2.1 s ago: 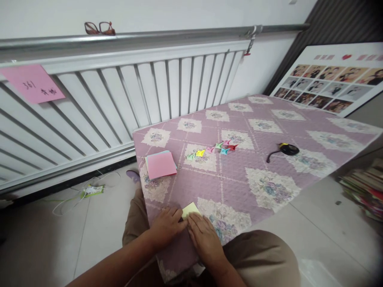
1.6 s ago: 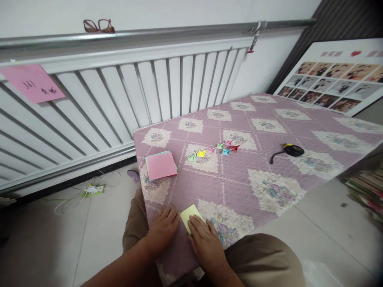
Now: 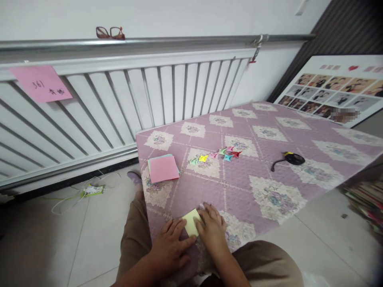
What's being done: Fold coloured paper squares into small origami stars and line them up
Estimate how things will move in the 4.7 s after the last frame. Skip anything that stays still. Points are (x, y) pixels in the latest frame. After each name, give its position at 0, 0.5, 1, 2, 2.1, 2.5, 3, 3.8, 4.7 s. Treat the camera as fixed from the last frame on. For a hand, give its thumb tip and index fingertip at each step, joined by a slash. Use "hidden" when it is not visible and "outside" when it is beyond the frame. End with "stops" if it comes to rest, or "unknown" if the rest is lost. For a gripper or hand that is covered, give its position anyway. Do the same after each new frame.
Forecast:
left hand: (189, 260)/(195, 237) (189, 259)/(196, 237) (188, 260)/(195, 237) (187, 231)/(192, 225) (186, 231)/(193, 225) (187, 233)/(193, 225) (187, 235)/(194, 227) (185, 243)/(195, 232) (183, 245)/(194, 238)
right hand: (199, 218)/(197, 211) (199, 215)/(197, 215) (199, 220)/(199, 224) (199, 229)/(195, 227) (199, 229)/(194, 227) (199, 232)/(193, 226) (200, 237)/(193, 230) (195, 248)/(192, 231) (202, 224)/(201, 217)

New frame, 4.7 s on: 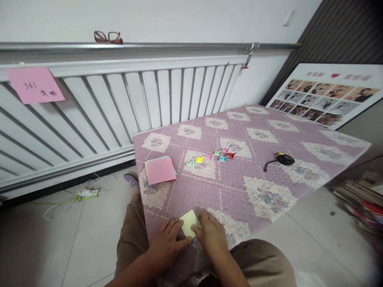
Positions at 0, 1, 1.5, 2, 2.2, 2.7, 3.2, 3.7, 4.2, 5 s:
pale yellow origami paper: (190, 223) (191, 224) (191, 226) (191, 226) (191, 219) (189, 232) (187, 230) (188, 226) stops
left hand: (181, 245)/(191, 237) (183, 225)/(182, 217) (182, 225)/(183, 217) (182, 223)/(184, 223) (181, 219)/(183, 220) (181, 232)/(180, 236) (182, 236)/(182, 237) (180, 232)/(178, 236) (181, 228)/(178, 231) (181, 227)/(177, 230)
right hand: (199, 223)/(198, 217) (197, 227)/(200, 222) (198, 226)/(199, 224) (196, 225)/(197, 227) (196, 221)/(196, 223) (196, 232)/(193, 235) (195, 236)/(190, 236) (197, 232)/(198, 233) (197, 228)/(199, 233) (196, 227)/(200, 233)

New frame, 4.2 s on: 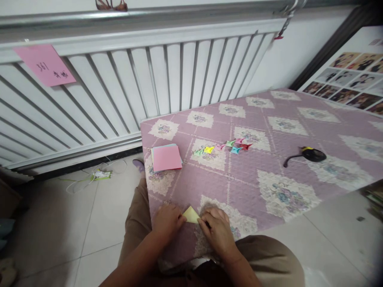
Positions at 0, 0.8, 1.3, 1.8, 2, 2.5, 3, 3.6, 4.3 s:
left hand: (184, 216)/(181, 219) (184, 215)/(180, 217) (184, 215)/(179, 218) (184, 215)/(179, 218) (184, 215)/(180, 215) (189, 226)/(192, 222) (189, 225)/(192, 221) (186, 218)/(188, 218) (180, 219)/(180, 220)
right hand: (200, 218)/(202, 223) (199, 217)/(203, 223) (199, 216)/(203, 223) (199, 217)/(203, 223) (199, 217)/(203, 223) (201, 217)/(203, 219) (201, 224)/(194, 218) (193, 229)/(188, 220) (194, 228)/(189, 220)

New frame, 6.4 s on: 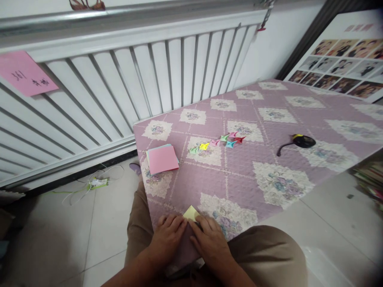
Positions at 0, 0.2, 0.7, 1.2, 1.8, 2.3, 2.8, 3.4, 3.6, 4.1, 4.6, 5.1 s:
pale yellow origami paper: (191, 214) (191, 215) (193, 214) (195, 216) (188, 214) (189, 214) (192, 216) (188, 217) (187, 217) (189, 216) (190, 211) (186, 221)
left hand: (181, 233)/(187, 222) (183, 233)/(188, 222) (187, 226)/(192, 214) (184, 224)/(191, 213) (181, 219)/(189, 214) (181, 218)/(185, 212) (179, 220)/(184, 213) (176, 221)/(183, 212) (180, 225)/(184, 216) (182, 221)/(185, 218) (184, 215)/(188, 214) (184, 219)/(184, 224)
right hand: (191, 235)/(189, 220) (193, 235)/(190, 221) (191, 238)/(192, 222) (209, 233)/(204, 223) (194, 216)/(191, 219) (195, 218)/(195, 215) (211, 218)/(212, 221) (196, 222)/(191, 218) (195, 220)/(193, 221) (196, 223)/(190, 218) (196, 215)/(194, 219) (188, 222)/(190, 230)

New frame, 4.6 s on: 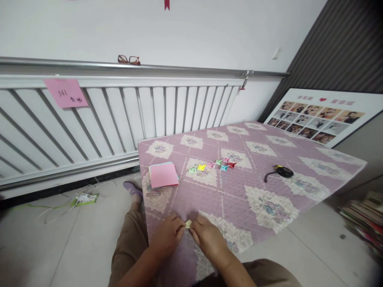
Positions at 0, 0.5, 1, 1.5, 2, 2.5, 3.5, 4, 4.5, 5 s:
pale yellow origami paper: (189, 225) (186, 230) (187, 243) (186, 249) (188, 247) (187, 246) (190, 250) (190, 242) (190, 236) (189, 238)
left hand: (182, 228)/(186, 228) (185, 228)/(183, 237) (181, 235)/(181, 242) (179, 241)/(178, 245) (182, 239)/(180, 243) (182, 238)/(179, 243) (188, 258)/(193, 247) (187, 238)/(181, 240) (186, 240)/(182, 238) (186, 231)/(184, 238)
right hand: (194, 229)/(192, 233) (189, 227)/(190, 239) (189, 235)/(186, 242) (186, 234)/(188, 241) (188, 239)/(190, 244) (188, 236)/(188, 241) (192, 252)/(192, 261) (195, 236)/(199, 250) (194, 229)/(201, 243) (193, 229)/(200, 242)

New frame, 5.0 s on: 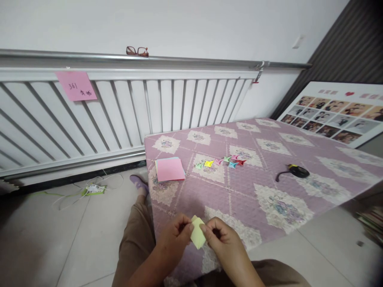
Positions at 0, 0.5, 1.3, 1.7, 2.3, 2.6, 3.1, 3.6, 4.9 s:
left hand: (194, 226)/(192, 232) (194, 230)/(191, 231) (194, 225)/(201, 227) (198, 231)/(200, 237) (202, 242)/(203, 242) (200, 243)/(203, 244) (197, 243)/(204, 244) (189, 228)/(185, 235) (188, 216)/(190, 226)
right hand: (202, 224)/(209, 237) (201, 224)/(208, 237) (203, 224)/(206, 235) (202, 224)/(202, 233) (201, 223)/(205, 232) (202, 224)/(202, 219) (202, 223)/(200, 227) (201, 223)/(203, 234) (198, 234)/(197, 243)

